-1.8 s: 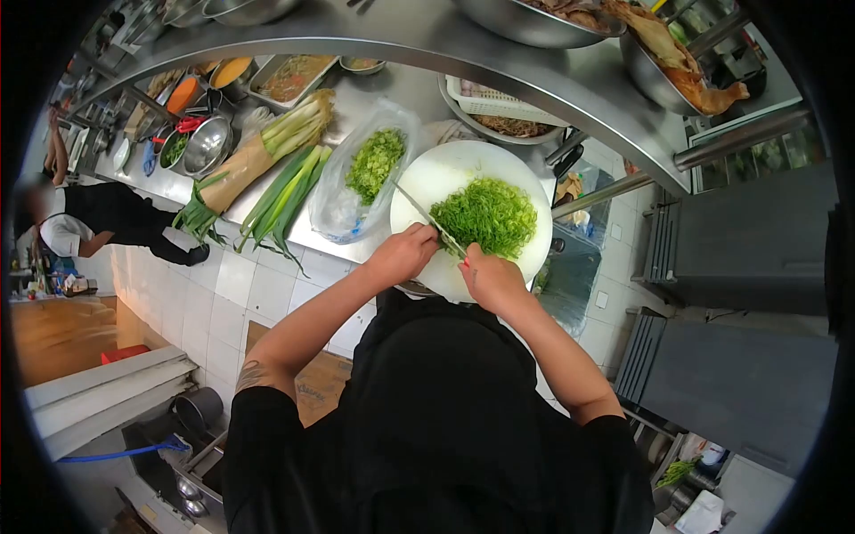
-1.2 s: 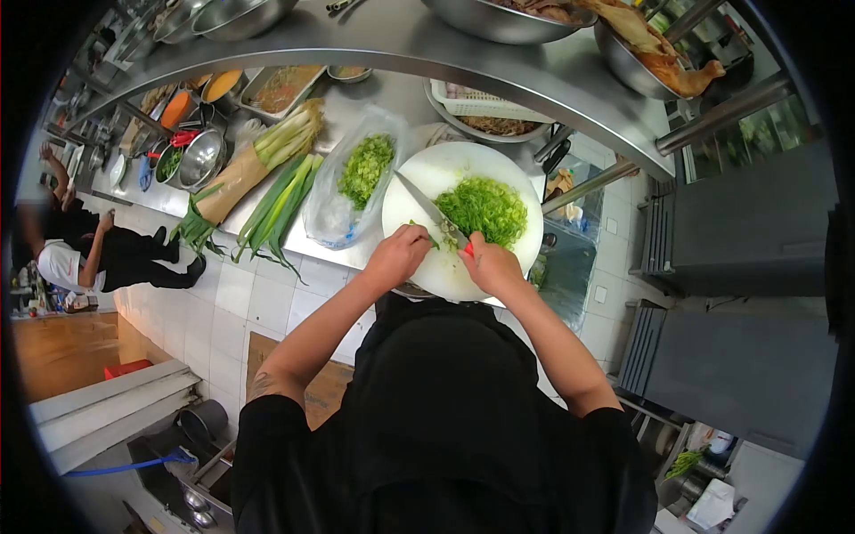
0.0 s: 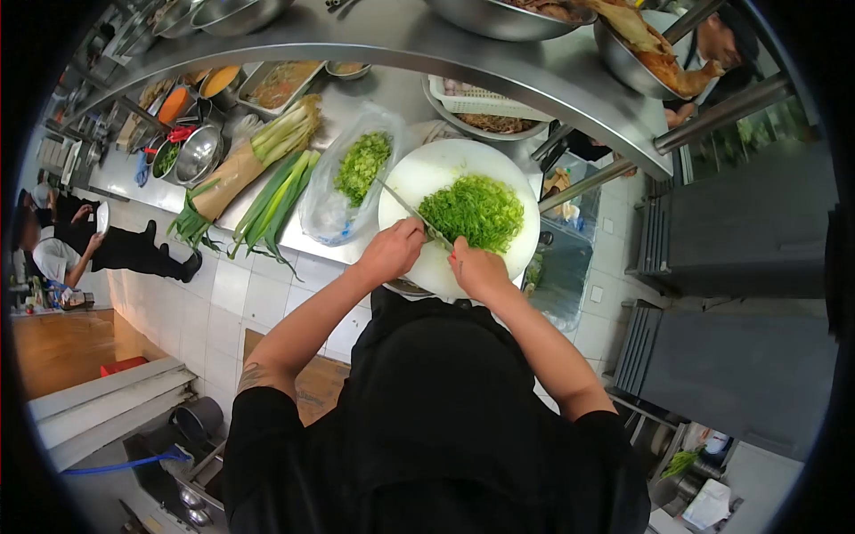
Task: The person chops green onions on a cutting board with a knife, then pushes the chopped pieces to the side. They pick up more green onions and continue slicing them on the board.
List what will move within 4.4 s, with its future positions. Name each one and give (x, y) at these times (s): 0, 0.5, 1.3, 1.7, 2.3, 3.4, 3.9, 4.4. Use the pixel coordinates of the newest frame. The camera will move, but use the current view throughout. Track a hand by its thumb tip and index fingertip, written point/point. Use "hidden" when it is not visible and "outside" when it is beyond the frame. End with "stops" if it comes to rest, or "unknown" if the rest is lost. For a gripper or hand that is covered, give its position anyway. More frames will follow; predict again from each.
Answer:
red-handled chef's knife: (422, 222) (421, 226) (432, 217) (423, 218) (417, 219) (415, 224) (416, 222) (454, 222)
short bunch of green onion ends: (426, 234) (423, 235) (428, 228) (427, 230) (422, 231) (417, 234) (417, 235) (396, 246)
left hand: (418, 247)/(422, 240) (417, 247)/(417, 243) (420, 241)/(421, 237) (416, 243)/(420, 238) (413, 244)/(417, 239) (411, 244)/(411, 240) (414, 245)/(411, 241) (407, 227)/(404, 220)
right hand: (452, 256)/(463, 253) (449, 262)/(459, 259) (457, 253)/(470, 251) (448, 256)/(460, 253) (444, 253)/(454, 251) (440, 258)/(450, 253) (437, 259)/(451, 254) (473, 267)/(487, 264)

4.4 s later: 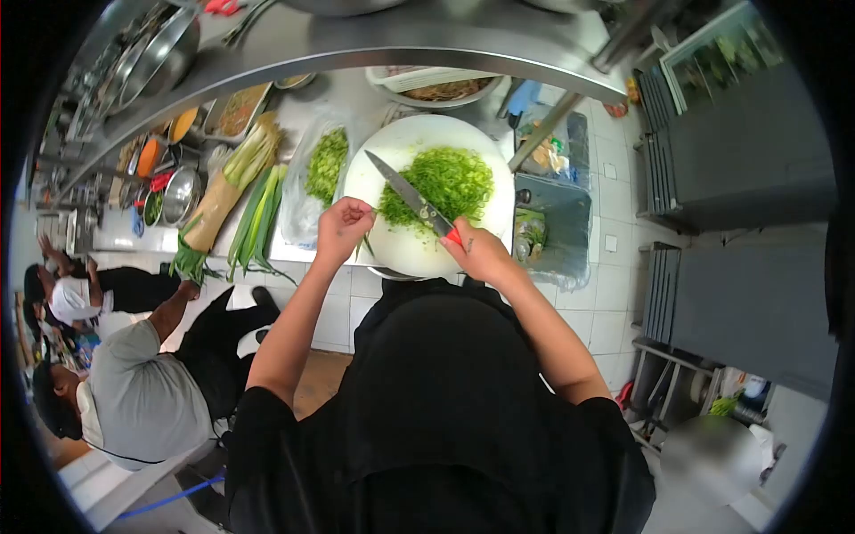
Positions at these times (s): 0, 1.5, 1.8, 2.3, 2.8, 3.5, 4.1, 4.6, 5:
red-handled chef's knife: (415, 202) (467, 246) (497, 277) (464, 258) (437, 253) (354, 238) (348, 238) (464, 218) (473, 233)
pile of chopped green onions: (444, 184) (444, 184) (444, 188) (455, 187) (454, 179) (363, 166) (443, 177) stops
left hand: (372, 217)/(368, 211) (420, 242)/(423, 188) (420, 238)/(410, 172) (451, 222)/(443, 166) (462, 210)/(448, 179) (366, 182)/(350, 153) (349, 150)/(344, 133) (329, 176)/(318, 152) (343, 184)/(345, 176)
right hand: (444, 242)/(460, 236) (518, 294)/(525, 285) (497, 325)/(504, 306) (451, 280)/(455, 280) (427, 268)/(434, 270) (345, 249)/(353, 249) (349, 264)/(358, 266) (469, 272)/(478, 256) (479, 284)/(489, 264)

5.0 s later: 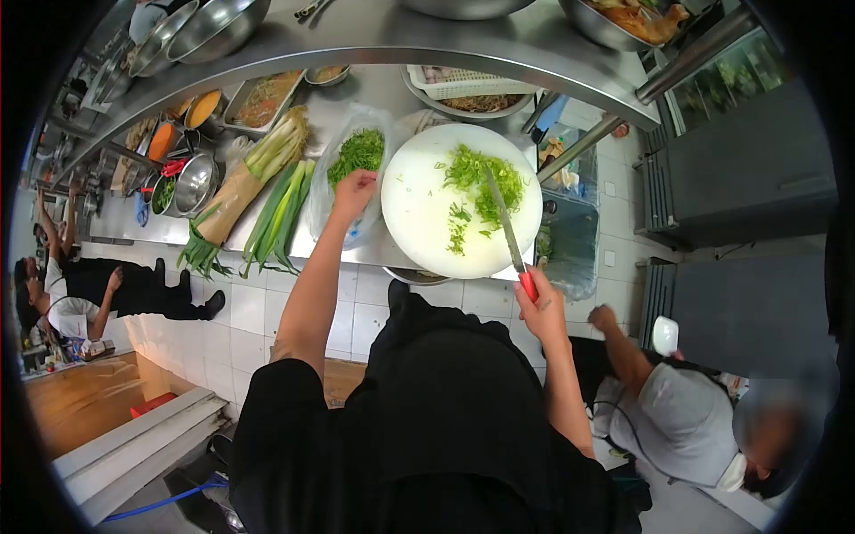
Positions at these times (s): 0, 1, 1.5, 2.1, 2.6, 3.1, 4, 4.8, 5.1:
red-handled chef's knife: (510, 238) (517, 202) (501, 171) (526, 251) (483, 243) (470, 234) (533, 212) (473, 165) (506, 231)
pile of chopped green onions: (481, 184) (481, 184) (475, 195) (473, 205) (485, 200) (476, 194) (362, 165) (350, 174) (350, 174)
left hand: (374, 185)/(376, 176) (382, 177)/(379, 152) (481, 212)/(461, 169) (470, 199)/(459, 148) (505, 229)/(500, 185) (486, 204)/(479, 180) (367, 153)/(353, 130) (429, 189)/(405, 165) (424, 196)/(407, 171)
right hand: (516, 285)/(523, 267) (515, 249)/(524, 228) (525, 217)/(524, 194) (531, 278)/(528, 284) (466, 264)/(471, 267) (449, 262)/(453, 258) (536, 261)/(542, 234) (511, 197)/(497, 182) (534, 260)/(524, 241)

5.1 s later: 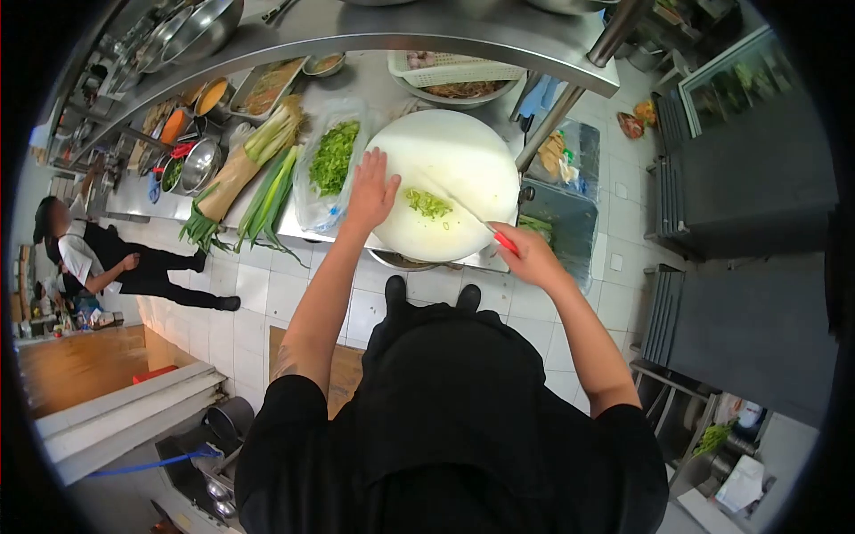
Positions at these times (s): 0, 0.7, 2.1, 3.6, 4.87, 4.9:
red-handled chef's knife: (470, 214) (405, 247) (434, 186) (430, 156) (433, 166) (433, 168)
loose bunch of green onion stalks: (269, 198) (269, 198) (287, 202) (371, 361) (324, 312) (323, 309)
left hand: (396, 178)/(382, 154) (433, 193)/(428, 167) (296, 193)/(281, 182) (378, 364)/(365, 362) (327, 321)/(320, 312) (325, 315)/(318, 305)
right hand: (501, 245)/(489, 224) (392, 254)/(395, 258) (440, 232)/(448, 207) (462, 196)/(453, 175) (453, 211)/(457, 188) (453, 213)/(457, 190)

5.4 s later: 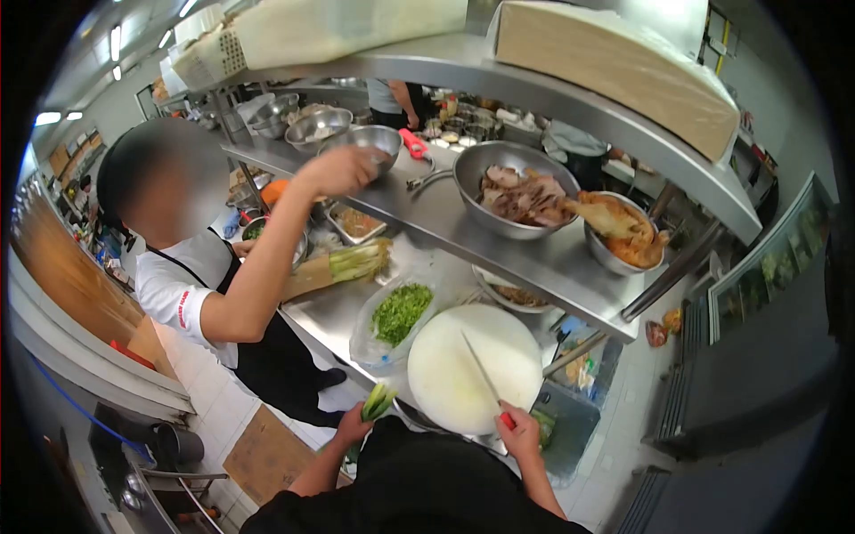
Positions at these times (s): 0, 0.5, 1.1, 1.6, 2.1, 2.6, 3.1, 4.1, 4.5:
red-handled chef's knife: (488, 380) (390, 293) (447, 369) (399, 377) (301, 255) (371, 332) (441, 386) (459, 362) (465, 357)
loose bunch of green onion stalks: (369, 411) (364, 451) (344, 491) (338, 490) outside outside outside outside (362, 525)
left hand: (372, 420)/(367, 405) (371, 461)/(361, 447) (351, 498)/(339, 486) (344, 496)/(338, 482) outside outside outside outside (372, 531)/(356, 521)
right hand: (498, 418)/(504, 403) (411, 323)/(407, 309) (463, 397)/(463, 382) (414, 417)/(413, 393) (286, 269)/(289, 241) (377, 359)/(370, 325) (451, 413)/(448, 386) (476, 386)/(472, 370) (482, 382)/(482, 376)

